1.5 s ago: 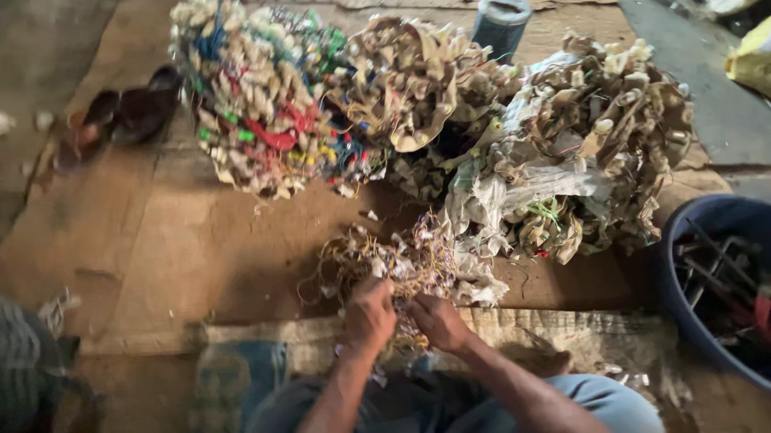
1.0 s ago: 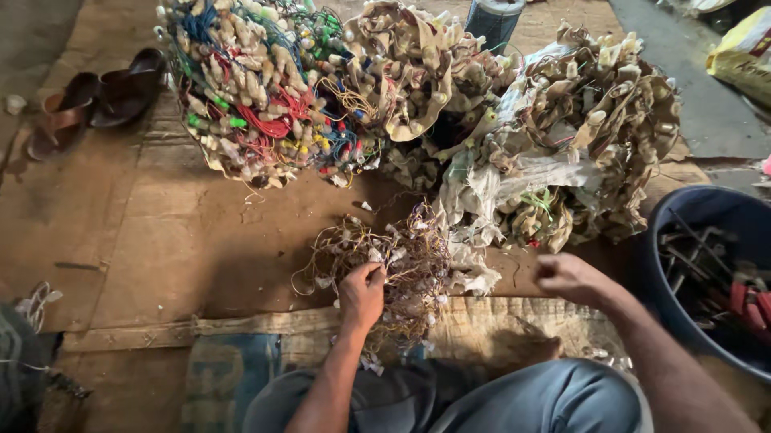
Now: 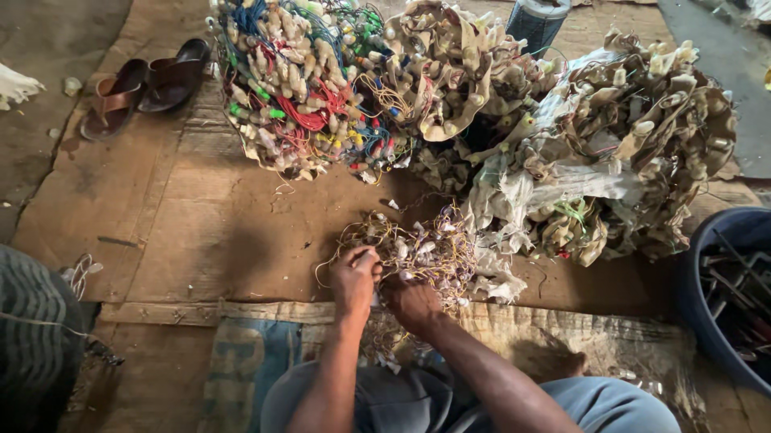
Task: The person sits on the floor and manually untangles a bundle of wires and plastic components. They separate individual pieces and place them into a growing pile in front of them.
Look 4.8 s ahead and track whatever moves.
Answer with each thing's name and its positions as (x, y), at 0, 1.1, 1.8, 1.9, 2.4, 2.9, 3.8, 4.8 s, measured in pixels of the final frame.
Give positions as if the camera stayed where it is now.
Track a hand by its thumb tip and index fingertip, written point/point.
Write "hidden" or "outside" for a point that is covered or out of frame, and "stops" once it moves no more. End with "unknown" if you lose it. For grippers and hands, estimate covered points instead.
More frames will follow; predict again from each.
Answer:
left hand: (371, 252)/(375, 249) (416, 288)/(421, 280) (415, 291)/(423, 269) (414, 287)/(415, 273) (413, 290)/(415, 263) (411, 287)/(415, 279) (417, 296)/(422, 274) (412, 280)/(408, 269)
right hand: (392, 297)/(386, 290) (433, 276)/(435, 284) (434, 280)/(431, 274) (435, 280)/(432, 273) (428, 288)/(423, 275) (432, 281)/(427, 269) (437, 273)/(431, 284) (566, 310)/(568, 312)

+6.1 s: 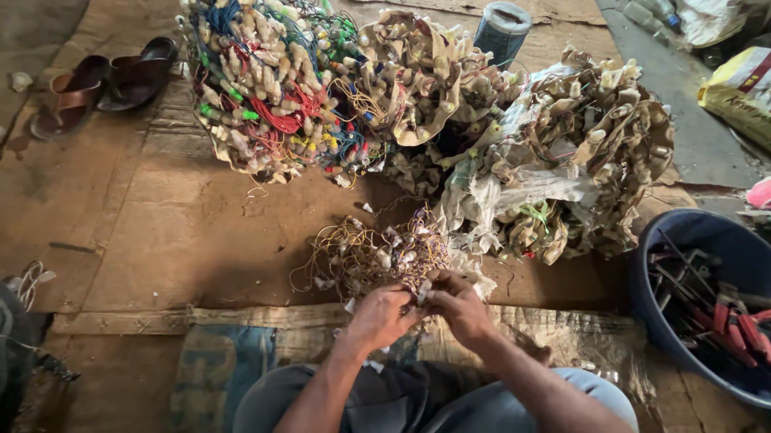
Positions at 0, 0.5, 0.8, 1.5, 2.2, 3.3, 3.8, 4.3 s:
left hand: (423, 316)/(411, 306) (404, 302)/(399, 303) (410, 300)/(406, 297) (407, 301)/(404, 300) (406, 301)/(405, 273) (404, 294)/(412, 278) (406, 290)/(408, 284) (398, 299)/(404, 290)

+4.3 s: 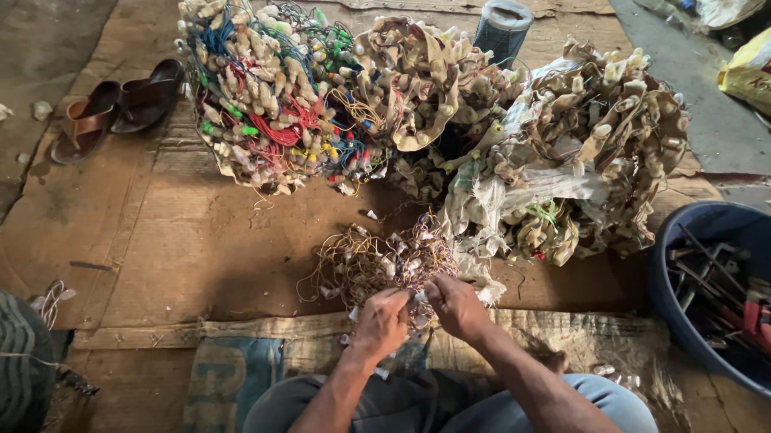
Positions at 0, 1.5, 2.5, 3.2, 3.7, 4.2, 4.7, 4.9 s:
left hand: (401, 307)/(407, 298) (401, 303)/(405, 299) (409, 304)/(415, 297) (399, 299)/(405, 286) (406, 297)/(406, 294) (408, 296)/(406, 296) (415, 300)/(410, 298) (438, 331)/(433, 326)
right hand: (427, 285)/(432, 292) (427, 285)/(431, 289) (429, 291)/(431, 294) (421, 293)/(426, 292) (431, 291)/(431, 292) (436, 279)/(426, 298) (428, 283)/(431, 294) (448, 257)/(444, 273)

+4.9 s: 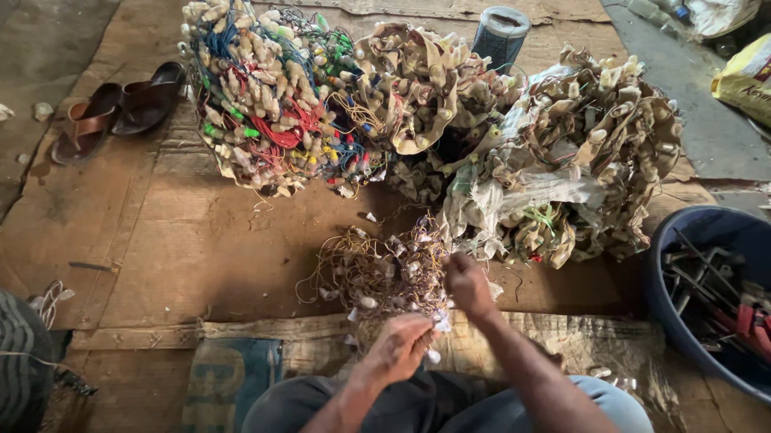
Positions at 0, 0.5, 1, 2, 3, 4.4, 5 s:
tangled bundle of yellow and purple string-light wires: (388, 274) (384, 276) (384, 276) (378, 286) (384, 276) (393, 268) (392, 273)
left hand: (436, 332)/(431, 327) (370, 273)/(374, 273) (374, 272)/(374, 272) (333, 303)/(324, 310) (358, 336)/(348, 325) (417, 282)/(415, 278) (408, 273)/(407, 279)
right hand: (447, 259)/(443, 275) (527, 291)/(524, 293) (484, 319)/(473, 309) (408, 346)/(398, 334) (404, 320)/(398, 310) (428, 267)/(424, 265) (425, 271)/(421, 267)

